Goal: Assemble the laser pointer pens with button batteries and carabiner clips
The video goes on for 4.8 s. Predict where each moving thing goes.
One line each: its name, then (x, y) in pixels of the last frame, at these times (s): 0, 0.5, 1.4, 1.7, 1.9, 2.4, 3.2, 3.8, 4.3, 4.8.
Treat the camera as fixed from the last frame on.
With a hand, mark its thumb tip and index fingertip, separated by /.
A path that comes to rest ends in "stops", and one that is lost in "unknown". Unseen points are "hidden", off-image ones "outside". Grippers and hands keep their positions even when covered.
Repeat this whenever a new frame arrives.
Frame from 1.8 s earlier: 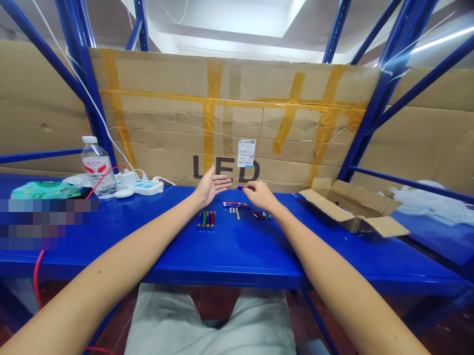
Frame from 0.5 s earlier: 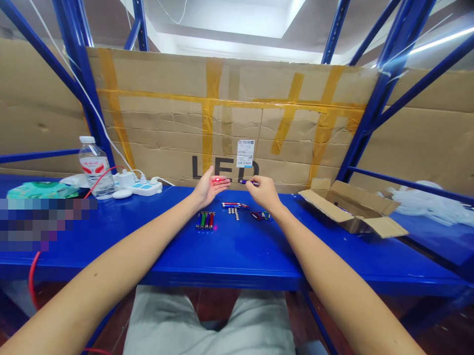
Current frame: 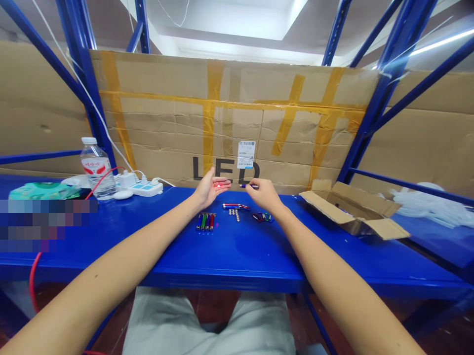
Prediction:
blue laser pointer pen: (247, 185) (246, 187) (248, 184) (247, 183) (243, 188) (239, 193) (235, 199) (235, 202) stops
left hand: (213, 167)/(228, 176) (213, 166)/(228, 177) (213, 167)/(229, 176) (213, 166)/(229, 177) (226, 173)/(231, 181) (235, 195)/(237, 196) (229, 199)/(230, 200) (228, 202)/(229, 205) (228, 202)/(228, 205) (225, 200)/(226, 201)
right hand: (248, 185)/(247, 191) (246, 187)/(245, 192) (249, 185)/(248, 191) (249, 184)/(249, 190) (244, 188)/(244, 194) (240, 196)/(241, 189) (244, 200)/(240, 200) (244, 203)/(241, 204) (243, 208)/(241, 206) (242, 206)/(240, 203)

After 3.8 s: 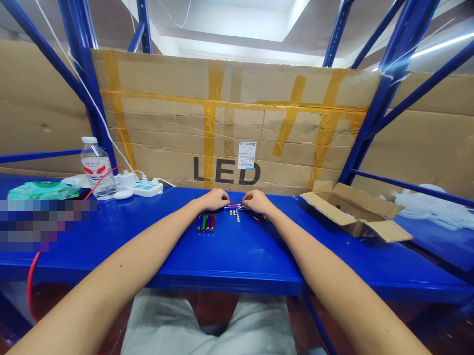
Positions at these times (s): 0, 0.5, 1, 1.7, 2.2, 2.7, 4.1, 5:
red laser pointer pen: (213, 223) (213, 223) (213, 223) (213, 223) (223, 221) (238, 214) (250, 204) (247, 207)
left hand: (229, 203)/(230, 205) (229, 203)/(229, 206) (226, 201)/(226, 202) (213, 214)/(216, 215) (215, 209)/(219, 209) (224, 219)/(227, 215) (238, 220)/(245, 225) (233, 223)/(235, 226)
right hand: (245, 203)/(241, 204) (244, 209)/(242, 207) (243, 207)/(241, 203) (221, 221)/(209, 223) (224, 229)/(222, 232) (244, 219)/(240, 216) (251, 207)/(249, 203) (250, 211)/(248, 206)

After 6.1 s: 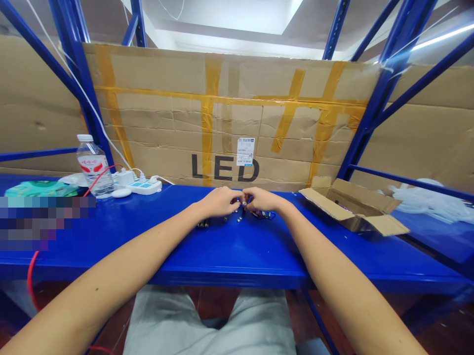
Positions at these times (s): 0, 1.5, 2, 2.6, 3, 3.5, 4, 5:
silver button battery: (239, 220) (239, 220) (239, 220) (241, 212) (242, 207) hidden hidden hidden
left hand: (238, 203)/(242, 204) (241, 200)/(242, 200) (241, 200)/(245, 201) (238, 218)/(242, 221) (236, 215)/(238, 218) (239, 202)/(242, 205) (223, 218)/(225, 218) (234, 201)/(233, 201)
right hand: (249, 209)/(245, 204) (247, 209)/(244, 204) (247, 206)/(246, 200) (248, 209)/(245, 203) (249, 209)/(245, 204) (244, 210)/(240, 205) (244, 210)/(242, 204) (238, 204)/(237, 204)

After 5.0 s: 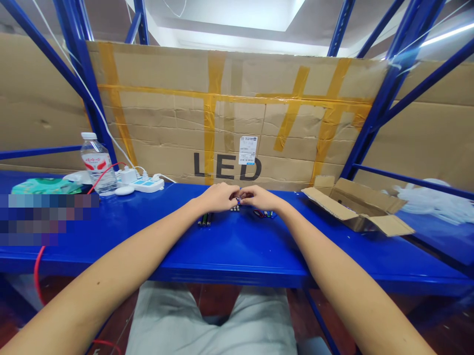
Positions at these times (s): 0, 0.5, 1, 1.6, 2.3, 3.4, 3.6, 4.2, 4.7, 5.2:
red laser pointer pen: (241, 195) (240, 191) (239, 189) (242, 191) (238, 189) (240, 190) (244, 189) (237, 172) (218, 165) (195, 179)
left hand: (236, 200)/(235, 200) (234, 193)/(234, 195) (234, 192)/(235, 195) (235, 192)/(235, 194) (234, 191)/(234, 193) (237, 193)/(236, 194) (235, 191)/(236, 192) (229, 173)/(227, 175) (209, 165)/(212, 163) (200, 171)/(198, 170)
right hand: (240, 203)/(239, 203) (241, 197)/(242, 190) (241, 192)/(240, 194) (242, 195)/(243, 191) (240, 191)/(239, 194) (241, 195)/(240, 198) (247, 183)/(244, 181) (257, 215)/(258, 214) (250, 210)/(255, 211) (247, 202)/(250, 204)

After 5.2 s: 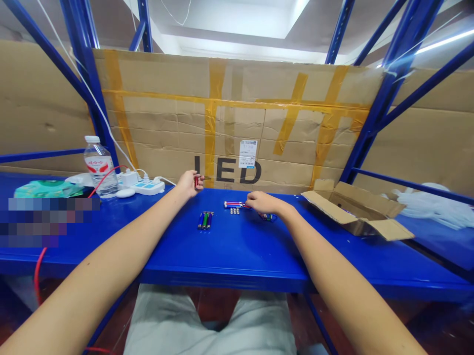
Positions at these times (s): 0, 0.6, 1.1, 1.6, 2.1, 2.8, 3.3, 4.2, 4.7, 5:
red laser pointer pen: (196, 181) (231, 190) (232, 190) (236, 191) (235, 192) (237, 189) (238, 190) (243, 189) stops
small carabiner clip: (247, 204) (242, 193) (241, 191) (240, 191) (243, 190) (247, 189) hidden hidden hidden hidden
left hand: (201, 174)/(199, 173) (239, 195)/(239, 195) (239, 192)/(237, 195) (238, 193)/(239, 189) (237, 191)/(238, 198) (231, 188)/(234, 190) (236, 193)/(237, 188) (215, 165)/(228, 175) (211, 164)/(227, 176) (209, 164)/(227, 175)
right hand: (247, 205)/(251, 208) (245, 191)/(245, 196) (241, 190)/(245, 192) (243, 193)/(243, 196) (242, 194)/(241, 197) (248, 190)/(249, 192) (241, 197)/(240, 195) (242, 191)/(241, 194) stops

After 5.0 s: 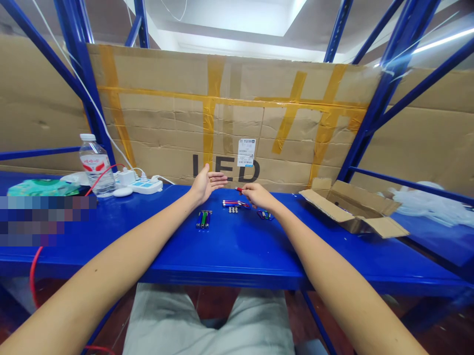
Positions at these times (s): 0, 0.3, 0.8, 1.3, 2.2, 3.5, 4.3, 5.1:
left hand: (207, 162)/(225, 174) (209, 162)/(228, 172) (211, 162)/(229, 172) (211, 162)/(229, 173) (211, 163)/(228, 174) (213, 164)/(230, 175) (228, 172)/(232, 179) (232, 186)/(232, 187)
right hand: (242, 192)/(242, 195) (243, 191)/(241, 195) (244, 190)/(242, 195) (242, 192)/(242, 196) (245, 189)/(242, 194) (245, 187)/(241, 190) (240, 186)/(235, 188) (246, 189)/(245, 188)

